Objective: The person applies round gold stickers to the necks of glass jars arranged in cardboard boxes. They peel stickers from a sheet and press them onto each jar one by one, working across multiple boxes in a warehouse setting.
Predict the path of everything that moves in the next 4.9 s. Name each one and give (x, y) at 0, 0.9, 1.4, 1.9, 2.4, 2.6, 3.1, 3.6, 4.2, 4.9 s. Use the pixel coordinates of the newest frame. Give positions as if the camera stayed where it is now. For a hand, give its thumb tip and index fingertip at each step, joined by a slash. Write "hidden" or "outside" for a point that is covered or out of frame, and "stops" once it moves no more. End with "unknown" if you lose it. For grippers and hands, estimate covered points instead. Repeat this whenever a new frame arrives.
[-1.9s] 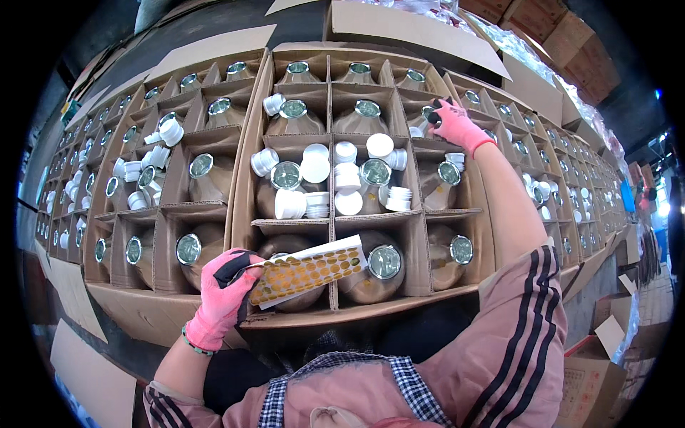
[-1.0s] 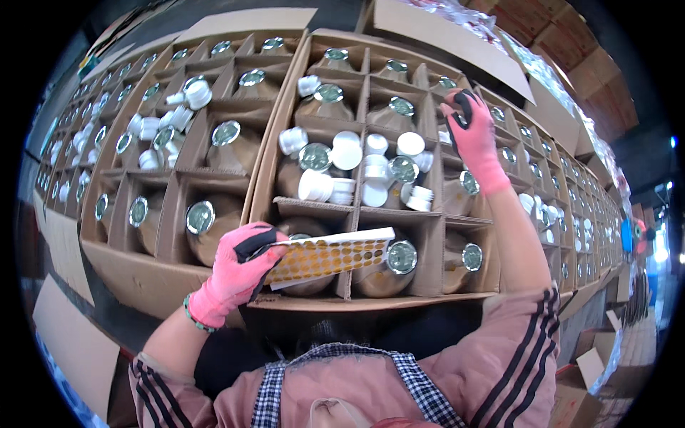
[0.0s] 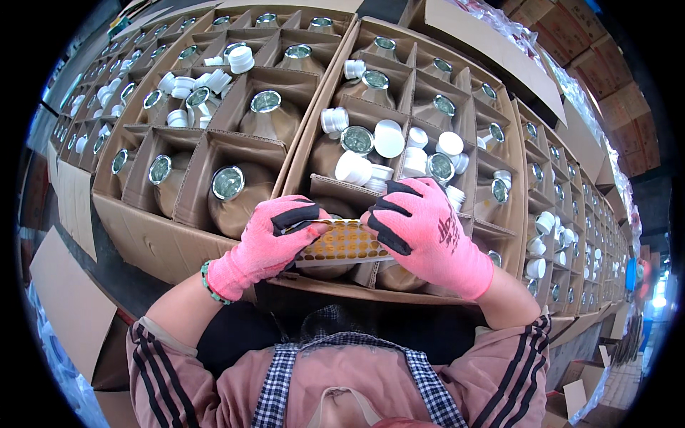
sheet of round gold stickers: (340, 242) (360, 240) (357, 240) (359, 238) (346, 240) (345, 234) (341, 231) (360, 230) stops
left hand: (321, 230)/(323, 220) (323, 231)/(323, 222) (325, 229)/(327, 221) (325, 228)/(327, 219) (332, 228)/(331, 217) (331, 229)/(330, 216) (328, 224)/(328, 214) (331, 224)/(330, 213) (340, 227)/(339, 218) (342, 219)/(338, 212)
right hand: (384, 242)/(376, 219) (429, 120)/(431, 109) (433, 107)/(433, 95) (395, 164)/(406, 152) (370, 221)/(379, 212) (379, 220)/(378, 207) (384, 232)/(368, 212) (397, 103)/(402, 90) (373, 95)/(371, 83) (389, 135)/(397, 120)

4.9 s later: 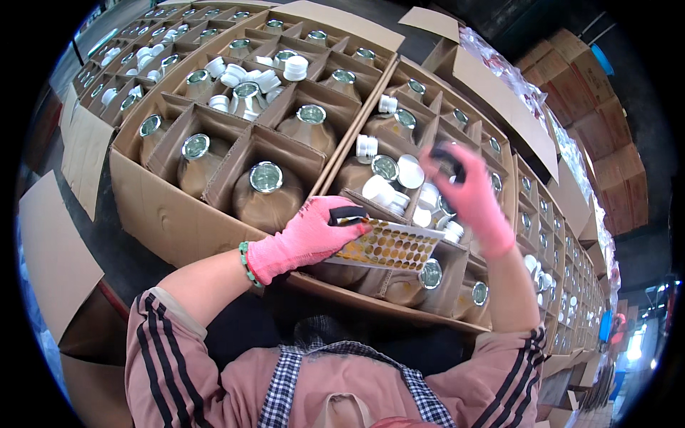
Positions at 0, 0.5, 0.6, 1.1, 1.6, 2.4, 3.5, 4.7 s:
sheet of round gold stickers: (383, 244) (431, 244) (442, 241) (440, 245) (440, 241) (433, 241) (451, 246) (443, 234)
left hand: (367, 231)/(362, 225) (421, 231)/(425, 219) (436, 227)/(441, 214) (429, 239)/(433, 231) (430, 235)/(432, 228) (432, 226)/(429, 222) (431, 231)/(429, 229) (436, 222)/(437, 218)
right hand: (423, 168)/(429, 157) (450, 244)/(461, 234) (462, 237)/(471, 233) (457, 248)/(465, 245) (454, 249)/(462, 236) (457, 251)/(464, 238) (487, 154)/(487, 145) (460, 232)/(469, 231)

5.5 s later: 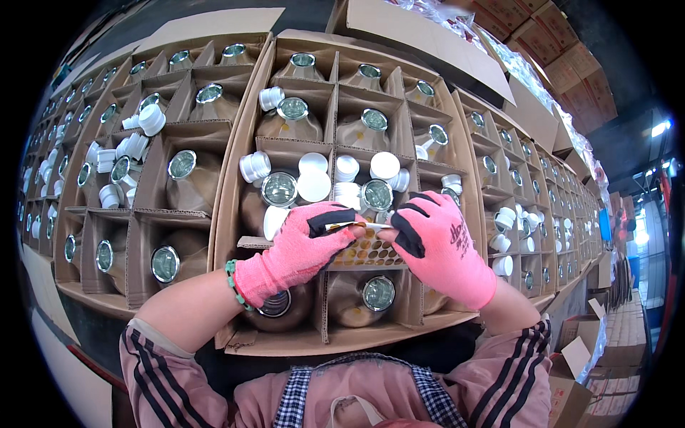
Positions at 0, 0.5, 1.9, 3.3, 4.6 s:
sheet of round gold stickers: (369, 247) (366, 242) (386, 237) (359, 223) (371, 231)
left hand: (355, 233)/(360, 226) (355, 227)/(358, 221) (361, 219)/(363, 215) (348, 200)/(346, 217) (363, 207)/(362, 224)
right hand: (390, 239)/(399, 227) (396, 236)/(393, 221) (372, 68)/(376, 55) (377, 207)/(373, 189) (309, 76)/(303, 68)

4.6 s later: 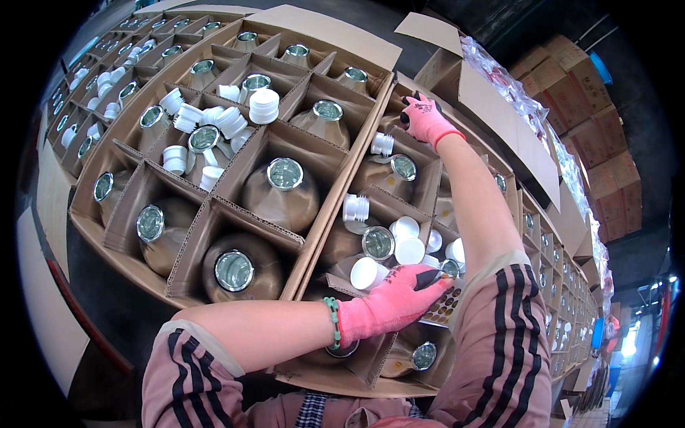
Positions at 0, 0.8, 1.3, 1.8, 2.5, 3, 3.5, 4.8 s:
sheet of round gold stickers: (443, 304) (460, 308) (343, 234) (273, 333) (197, 271) (54, 309) (70, 312) (67, 180)
left hand: (447, 284)/(435, 294) (456, 282)/(448, 285) (223, 196)/(252, 191) (226, 335)/(210, 312) (144, 275)/(151, 263) unknown
right hand: (410, 131)/(406, 120) (479, 357)/(494, 346) (377, 383)/(386, 356) (268, 360)/(268, 326) (240, 351)/(238, 320) (227, 323)/(233, 310) (239, 328)/(245, 315) (273, 340)/(284, 318)

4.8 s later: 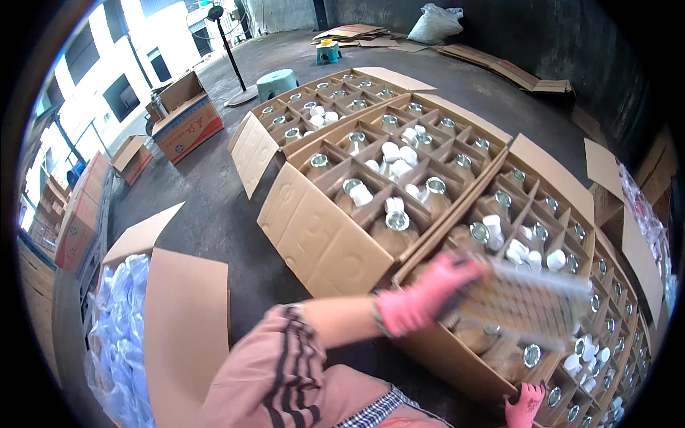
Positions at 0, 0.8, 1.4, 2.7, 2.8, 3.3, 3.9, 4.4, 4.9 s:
sheet of round gold stickers: (522, 301) (504, 353) (502, 344) (476, 409) (467, 421) (469, 411) (496, 388) (485, 385) (486, 387)
left hand: (485, 265)/(487, 269) (492, 325)/(499, 323) (484, 310)/(488, 310) (479, 378)/(476, 383) (475, 396)/(471, 401) (480, 384)/(475, 390) (491, 371)/(496, 371) (487, 373)/(486, 373) (479, 384)/(490, 380)
right hand: (505, 400)/(519, 387) (511, 410)/(526, 404) (520, 394)/(537, 384) (540, 380)/(548, 377) (529, 376)/(533, 374) (514, 368)/(520, 361) (502, 396)/(514, 391) (496, 373)/(507, 364) (495, 378)/(506, 377)

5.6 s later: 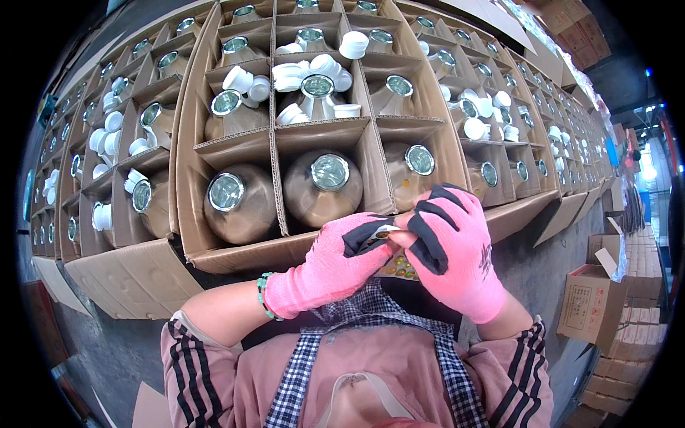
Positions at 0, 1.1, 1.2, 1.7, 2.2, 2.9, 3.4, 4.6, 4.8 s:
sheet of round gold stickers: (399, 260) (416, 278) (416, 277) (427, 268) (414, 222) (415, 239) (414, 245) (417, 238) (418, 238)
left hand: (390, 248)/(393, 234) (407, 265)/(410, 242) (407, 266)/(410, 243) (391, 260)/(399, 239) (363, 207)/(364, 198) (348, 198)/(351, 203) (356, 211)/(361, 211) (357, 217)/(359, 210) (362, 213)/(360, 209)
right hand: (406, 238)/(410, 224) (332, 201)/(326, 191) (329, 200)/(324, 190) (422, 179)/(434, 128) (479, 224)/(487, 210) (475, 225)/(480, 217) (462, 240)/(469, 228) (480, 237)/(478, 221) (484, 234)/(483, 221)

